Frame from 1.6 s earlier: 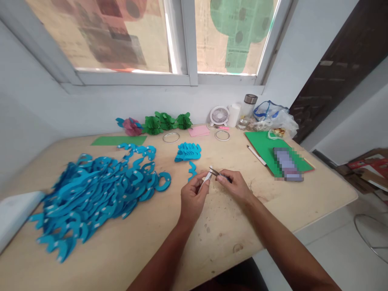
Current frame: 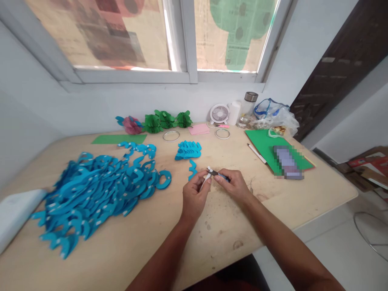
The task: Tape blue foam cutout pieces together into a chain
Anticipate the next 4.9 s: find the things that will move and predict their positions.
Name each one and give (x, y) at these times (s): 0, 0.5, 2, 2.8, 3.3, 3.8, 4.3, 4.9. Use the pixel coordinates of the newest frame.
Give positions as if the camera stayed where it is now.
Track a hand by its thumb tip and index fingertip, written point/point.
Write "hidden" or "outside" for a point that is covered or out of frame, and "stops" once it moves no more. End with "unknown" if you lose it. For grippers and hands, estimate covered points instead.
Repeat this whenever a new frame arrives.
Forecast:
thin white tape roll: (206, 179) (209, 178) (207, 180) (203, 176) (203, 177) (204, 177) (205, 174) (221, 167)
small thread snips: (221, 175) (220, 172) (220, 175) (219, 175) (218, 176) (219, 176) (227, 167) (237, 163)
left hand: (212, 180)/(211, 173) (209, 179)/(208, 175) (213, 181)/(211, 176) (207, 177)/(205, 172) (208, 178)/(205, 172) (209, 177)/(206, 172) (212, 174)/(210, 169) (237, 168)/(238, 171)
right hand: (215, 178)/(218, 184) (216, 176)/(218, 180) (214, 178)/(216, 181) (213, 179)/(217, 183) (213, 179)/(219, 186) (214, 178)/(219, 184) (223, 169)/(227, 171) (233, 163)/(235, 164)

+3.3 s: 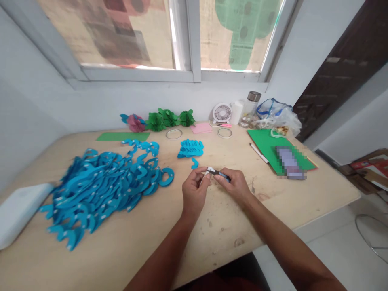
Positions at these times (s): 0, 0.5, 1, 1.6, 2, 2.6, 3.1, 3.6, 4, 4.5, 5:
thin white tape roll: (205, 175) (206, 175) (208, 172) (223, 166) (231, 163) stops
small thread snips: (221, 174) (222, 174) (239, 165) (268, 160) (242, 171) (220, 179) (220, 179) (217, 182) (216, 183) (216, 184) (228, 170)
left hand: (211, 175)/(208, 170) (212, 175)/(208, 169) (214, 172)/(213, 167) (239, 167)/(240, 170) (209, 171)/(208, 164) (206, 173)/(207, 169) (202, 172)/(203, 169) (204, 175)/(203, 165) (204, 175)/(202, 165) (198, 170)/(188, 160) (197, 171)/(187, 162)
right hand: (215, 177)/(221, 184) (216, 176)/(221, 182) (225, 167)/(229, 170) (236, 162)/(237, 163) (223, 172)/(228, 172) (214, 180)/(221, 178) (214, 181)/(221, 179) (212, 183)/(219, 181) (211, 184)/(218, 181) (211, 185)/(218, 182) (224, 170)/(229, 171)

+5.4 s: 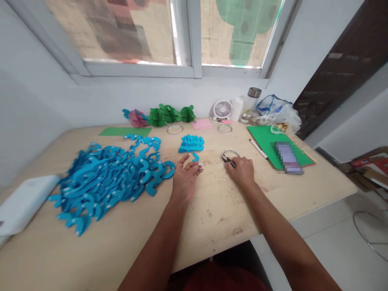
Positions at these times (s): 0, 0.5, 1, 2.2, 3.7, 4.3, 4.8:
wavy blue foam cutout: (196, 158) (196, 158) (196, 158) (194, 162) (202, 174) (203, 177) (205, 185)
left hand: (200, 166)/(189, 156) (203, 167)/(194, 156) (210, 170)/(202, 159) (194, 171)/(197, 153) (198, 163)/(201, 164) (203, 167)/(203, 169) (208, 172)/(207, 177)
right hand: (228, 163)/(231, 166) (226, 161)/(225, 163) (213, 171)/(213, 173) (215, 172)/(216, 175) (208, 168)/(199, 172) (212, 169)/(210, 171) (213, 171)/(212, 172)

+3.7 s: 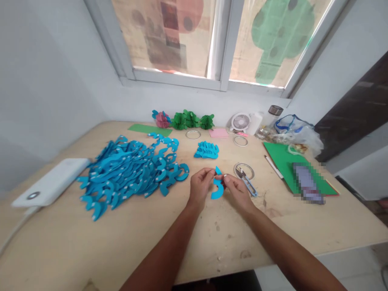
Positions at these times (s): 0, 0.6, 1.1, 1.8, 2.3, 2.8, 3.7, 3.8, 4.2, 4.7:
wavy blue foam cutout: (218, 184) (219, 187) (221, 196) (217, 197) stops
left hand: (215, 171)/(217, 173) (219, 176)/(219, 179) (224, 182)/(222, 188) (222, 184)/(221, 188) (220, 186)/(220, 189) stops
right hand: (225, 178)/(215, 181) (228, 180)/(225, 182) (229, 182)/(227, 183) (228, 184)/(226, 187) (228, 185)/(225, 188) (228, 186)/(224, 188) (227, 186)/(225, 190) (227, 186)/(225, 190) (227, 186)/(225, 190) (226, 185)/(228, 188)

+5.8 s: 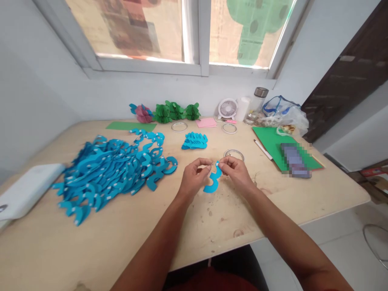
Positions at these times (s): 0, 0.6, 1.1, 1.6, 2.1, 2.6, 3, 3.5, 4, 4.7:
wavy blue foam cutout: (214, 179) (218, 179) (217, 179) (210, 169) (209, 167) (210, 166) (214, 168) (215, 171) (214, 165) (215, 165)
left hand: (213, 168)/(213, 166) (219, 174)/(218, 180) (220, 177)/(217, 183) (210, 165)/(211, 169) (209, 163)/(210, 166) (211, 164)/(211, 170) (215, 167)/(214, 177) (217, 167)/(217, 176) (214, 167)/(216, 172) (216, 167)/(216, 171)
right hand: (218, 164)/(220, 167) (220, 164)/(220, 168) (219, 164)/(221, 170) (227, 157)/(222, 161) (219, 166)/(219, 167) stops

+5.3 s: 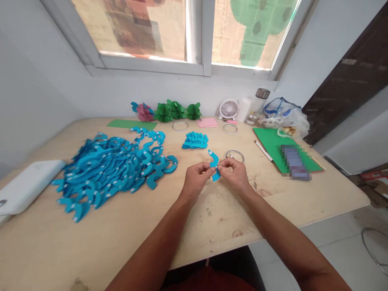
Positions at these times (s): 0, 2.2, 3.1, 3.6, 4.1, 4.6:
wavy blue foam cutout: (215, 166) (208, 162) (206, 160) (205, 159) (216, 154) (217, 153)
left hand: (217, 169)/(216, 170) (207, 163)/(210, 164) unknown

